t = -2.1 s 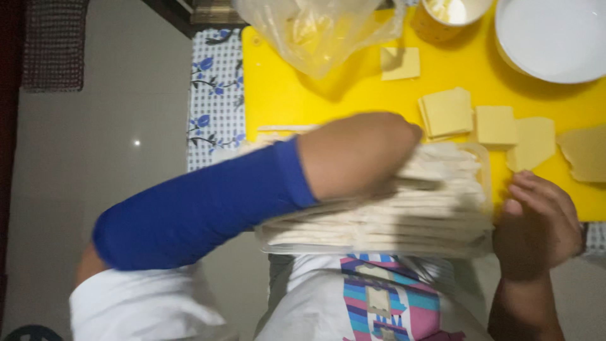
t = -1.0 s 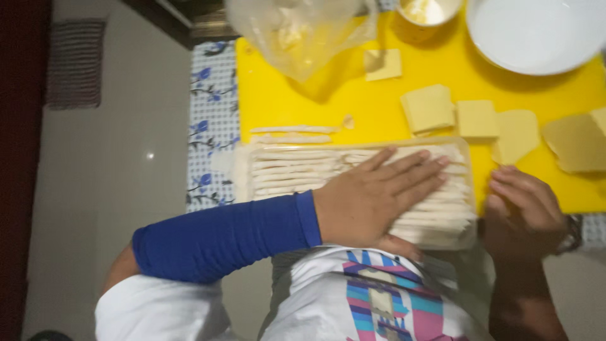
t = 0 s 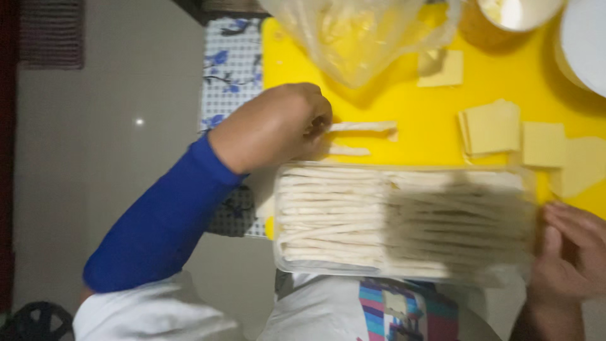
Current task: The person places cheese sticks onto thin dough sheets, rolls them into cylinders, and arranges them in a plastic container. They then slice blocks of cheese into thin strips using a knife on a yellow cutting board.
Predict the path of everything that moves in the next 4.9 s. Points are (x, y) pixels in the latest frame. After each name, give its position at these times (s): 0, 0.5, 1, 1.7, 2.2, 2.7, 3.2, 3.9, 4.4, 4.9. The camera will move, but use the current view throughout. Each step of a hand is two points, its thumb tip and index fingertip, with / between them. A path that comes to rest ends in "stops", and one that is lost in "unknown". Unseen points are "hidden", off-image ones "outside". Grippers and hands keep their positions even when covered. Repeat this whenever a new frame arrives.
rolled dough stick: (338, 151) (338, 151) (329, 149) (320, 148) (354, 125) hidden hidden hidden hidden hidden
gray container lid: hidden hidden hidden hidden hidden hidden hidden outside outside (54, 40)
left hand: (327, 140)/(326, 130) (455, 188)/(455, 181) (403, 154)/(411, 145) (301, 155)/(301, 141) (329, 133)/(329, 117) (463, 193)/(456, 183) (486, 276)/(530, 195) outside outside (28, 46)/(11, 22)
right hand: (551, 227)/(549, 225) (552, 218)/(553, 219) (545, 221)/(544, 219) (544, 233)/(540, 229) (553, 229)/(548, 228) (553, 221)/(559, 224) (550, 223)/(554, 216) (598, 241)/(596, 234) (603, 262)/(597, 255) outside

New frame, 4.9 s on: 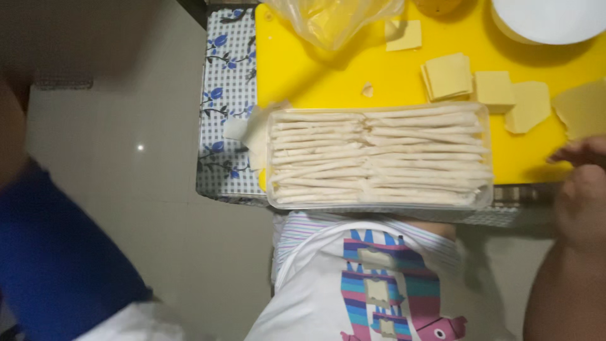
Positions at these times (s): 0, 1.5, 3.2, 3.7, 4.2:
gray container lid: (80, 33) (380, 161) hidden hidden hidden
thin dough sheets: (259, 140) (259, 140) (259, 140) (259, 140) (281, 141)
left hand: (60, 37)/(48, 17) (273, 138)/(264, 153) unknown
right hand: (583, 166)/(580, 152) (487, 162)/(485, 141) outside unknown

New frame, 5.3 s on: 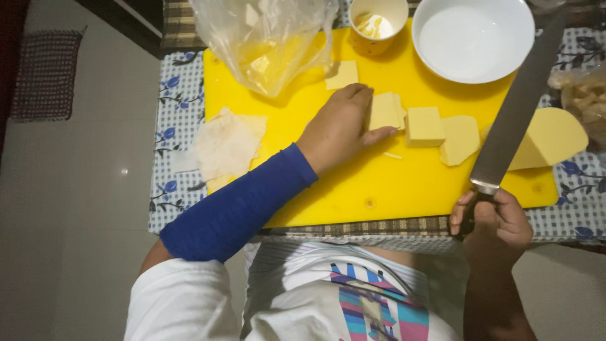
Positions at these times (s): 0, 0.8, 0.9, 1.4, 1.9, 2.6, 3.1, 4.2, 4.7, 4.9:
black-handled kitchen knife: (508, 128) (508, 130) (508, 130) (499, 129) (343, 206) (332, 208) (334, 207) stops
square cheese slice: (383, 111) (388, 115) (388, 115) (378, 110) (307, 191) (310, 185) (313, 184) (305, 188) (297, 191) (297, 191)
left hand: (390, 133)/(371, 94) (385, 131)/(381, 89) (385, 131)/(383, 91) (376, 119)/(381, 93) (305, 187)/(301, 171) (311, 199)/(308, 179) (312, 198)/(309, 176) (305, 199)/(304, 177) (301, 201)/(299, 178) (300, 200)/(299, 178)
right hand: (483, 207)/(470, 197) (483, 205)/(468, 199) (482, 207)/(465, 200) (477, 203)/(461, 197) (391, 264)/(385, 236) (373, 288)/(363, 253) (383, 296)/(366, 257) (390, 287)/(382, 257) (386, 284)/(383, 244) (386, 286)/(384, 248)

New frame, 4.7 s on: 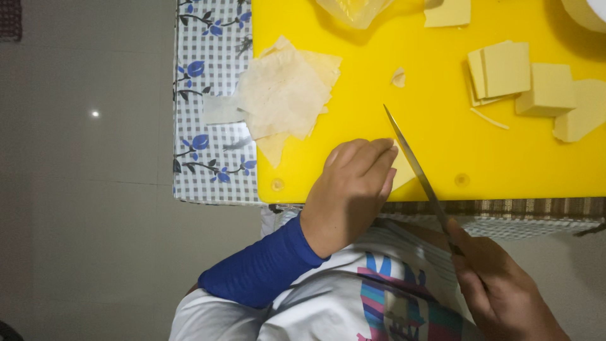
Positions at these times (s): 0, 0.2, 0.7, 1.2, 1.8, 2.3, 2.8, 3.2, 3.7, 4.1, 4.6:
black-handled kitchen knife: (427, 186) (428, 187) (429, 190) (412, 192) (420, 191) (425, 190) (425, 190) (425, 189) (428, 187) (428, 189) (424, 186)
square cheese slice: (399, 170) (399, 170) (400, 170) (416, 171) (416, 170) (410, 168) stops
left hand: (391, 178)/(395, 150) (390, 177)/(395, 150) (390, 177)/(397, 147) (402, 176)/(408, 149) (398, 175)/(409, 147) (397, 175)/(406, 147) stops
right hand: (455, 265)/(454, 222) (456, 268)/(456, 227) (456, 270)/(454, 231) (455, 280)/(447, 236) (462, 265)/(456, 233) (462, 267)/(457, 233) (466, 283)/(467, 253) (463, 260)/(457, 231) (466, 261)/(463, 232) (465, 262)/(462, 236) (461, 256)/(457, 225)

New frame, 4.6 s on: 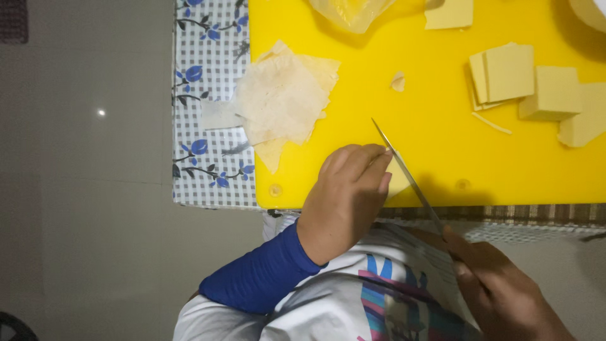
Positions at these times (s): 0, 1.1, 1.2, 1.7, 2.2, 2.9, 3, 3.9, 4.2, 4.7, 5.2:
black-handled kitchen knife: (420, 194) (477, 167) (481, 166) (509, 159) (527, 149) (520, 160) (518, 159) (507, 170) (523, 156) (529, 149) (542, 142)
square cheese slice: (396, 177) (409, 178) stops
bunch of thin cheese strips: hidden (464, 138) (472, 138) (513, 128) (537, 124) (526, 135) (522, 138) (496, 148) (519, 136) hidden hidden
left hand: (387, 184)/(390, 157) (450, 143)/(480, 110) (461, 142)/(498, 105) (499, 147)/(544, 112) (526, 144)/(587, 107) (532, 147)/(536, 135) (526, 150)/(532, 137) (501, 145)/(493, 136) (527, 142)/(543, 123) (529, 133)/(533, 121) (519, 134)/(524, 123)
right hand: (458, 266)/(454, 234) (495, 222)/(520, 194) (498, 223)/(523, 194) (513, 222)/(547, 196) (525, 221)/(559, 194) (531, 220)/(562, 191) (529, 222)/(558, 193) (525, 225)/(549, 194) (533, 221)/(564, 191) (536, 217)/(566, 192) (547, 217)/(585, 193)

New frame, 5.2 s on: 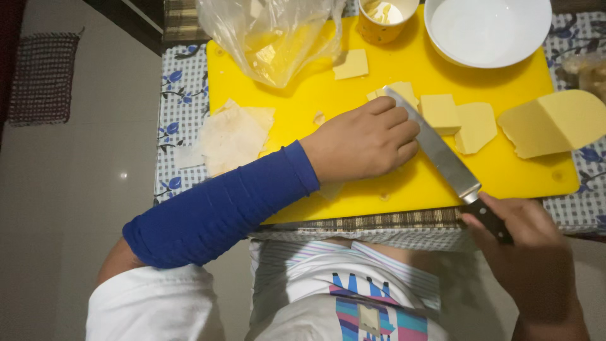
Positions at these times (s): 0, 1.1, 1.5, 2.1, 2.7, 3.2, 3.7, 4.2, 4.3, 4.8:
black-handled kitchen knife: (446, 163) (354, 217) (356, 227) (355, 228) (357, 231) (363, 230) (367, 231) (366, 232) (366, 232) (385, 218)
square cheese slice: (330, 190) (310, 185) (311, 185) (313, 184) (313, 184) (314, 184) (311, 186) (313, 186) (313, 187) hidden
left hand: (396, 153)/(396, 145) (310, 200)/(308, 181) (310, 197)/(309, 177) (310, 196)/(310, 177) (310, 197)/(309, 177) (310, 199)/(309, 179) (309, 198)/(307, 180) (310, 199)/(308, 181) (310, 198)/(309, 181) (316, 184)/(314, 155)
right hand: (468, 224)/(489, 199) (403, 282)/(389, 250) (411, 288)/(396, 254) (406, 289)/(391, 255) (405, 293)/(392, 263) (413, 280)/(400, 254) (422, 293)/(408, 254) (421, 290)/(409, 257) (421, 287)/(407, 253) (423, 248)/(411, 237)

